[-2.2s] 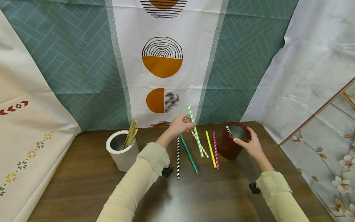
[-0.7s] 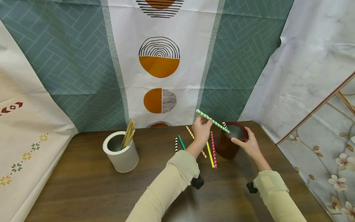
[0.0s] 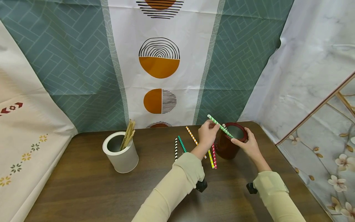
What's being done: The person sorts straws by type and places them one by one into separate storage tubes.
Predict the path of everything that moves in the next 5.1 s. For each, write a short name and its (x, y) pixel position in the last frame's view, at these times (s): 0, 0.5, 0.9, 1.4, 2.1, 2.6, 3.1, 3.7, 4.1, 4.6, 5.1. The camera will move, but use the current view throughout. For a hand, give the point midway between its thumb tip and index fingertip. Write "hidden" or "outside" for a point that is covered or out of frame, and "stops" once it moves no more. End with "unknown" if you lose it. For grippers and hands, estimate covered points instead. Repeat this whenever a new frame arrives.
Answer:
black and white striped straw: (176, 150) (176, 150) (176, 150) (176, 150) (176, 150) (174, 159) (175, 159) (183, 146) (189, 134) (200, 122) (209, 118)
left hand: (216, 124) (210, 127) (194, 130) (179, 136) (175, 146) (176, 149) (175, 146) (178, 132) (181, 122) (189, 112) (199, 110)

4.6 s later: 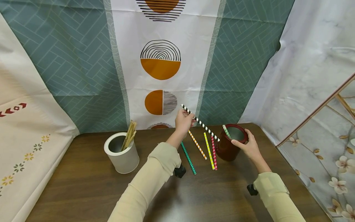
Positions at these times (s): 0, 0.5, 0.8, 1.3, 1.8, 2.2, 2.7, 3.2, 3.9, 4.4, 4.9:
black and white striped straw: (200, 123) (209, 119) (213, 121) (219, 124) (223, 130) (228, 134) (240, 137) stops
left hand: (190, 113) (200, 111) (204, 114) (212, 119) (219, 127) (221, 131) (205, 138) (191, 142) (184, 147) stops

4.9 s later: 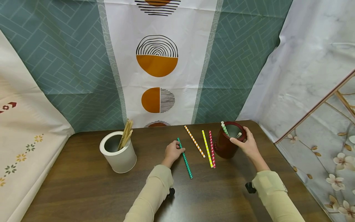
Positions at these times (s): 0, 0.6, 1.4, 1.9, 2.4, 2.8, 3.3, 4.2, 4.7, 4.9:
teal dotted straw: (185, 158) (185, 161) (181, 162) (183, 157) (193, 143) (199, 123) (207, 115) (218, 121) (222, 125) (223, 127)
left hand: (181, 147) (181, 150) (181, 152) (183, 145) (188, 131) (191, 115) (198, 107) (213, 115) (219, 122) (221, 124)

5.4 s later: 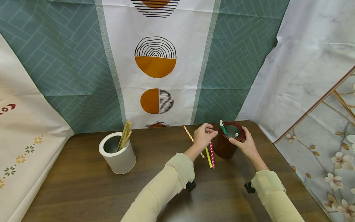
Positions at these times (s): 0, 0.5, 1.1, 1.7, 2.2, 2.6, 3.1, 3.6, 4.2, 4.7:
orange and white striped straw: (192, 140) (192, 140) (192, 140) (192, 140) (194, 146) (196, 155) (194, 157) (193, 157) (190, 159) (188, 161)
left hand: (214, 130) (204, 138) (199, 148) (204, 158) (203, 163) (203, 172) (195, 154) (191, 152) (190, 155) (189, 156)

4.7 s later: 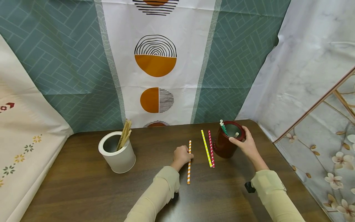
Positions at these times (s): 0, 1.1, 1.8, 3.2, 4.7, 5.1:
orange and white striped straw: (189, 162) (198, 142) (206, 117) (224, 129) stops
left hand: (189, 155) (195, 131) (199, 110) (217, 122) (215, 164) (214, 168)

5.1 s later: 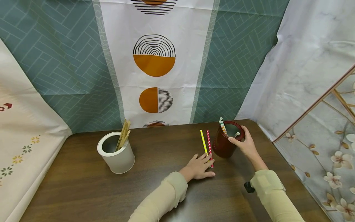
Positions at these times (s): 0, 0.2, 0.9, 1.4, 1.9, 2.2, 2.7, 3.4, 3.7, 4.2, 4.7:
yellow straw: (205, 147) (204, 149) (201, 152) (201, 154) (199, 156) (195, 160) (190, 158) (182, 161) (184, 159) (189, 147) (195, 130)
left hand: (214, 168) (211, 168) (206, 166) (204, 155) (199, 154) (196, 154) (188, 151) (183, 152) (183, 149) (185, 135) (190, 120)

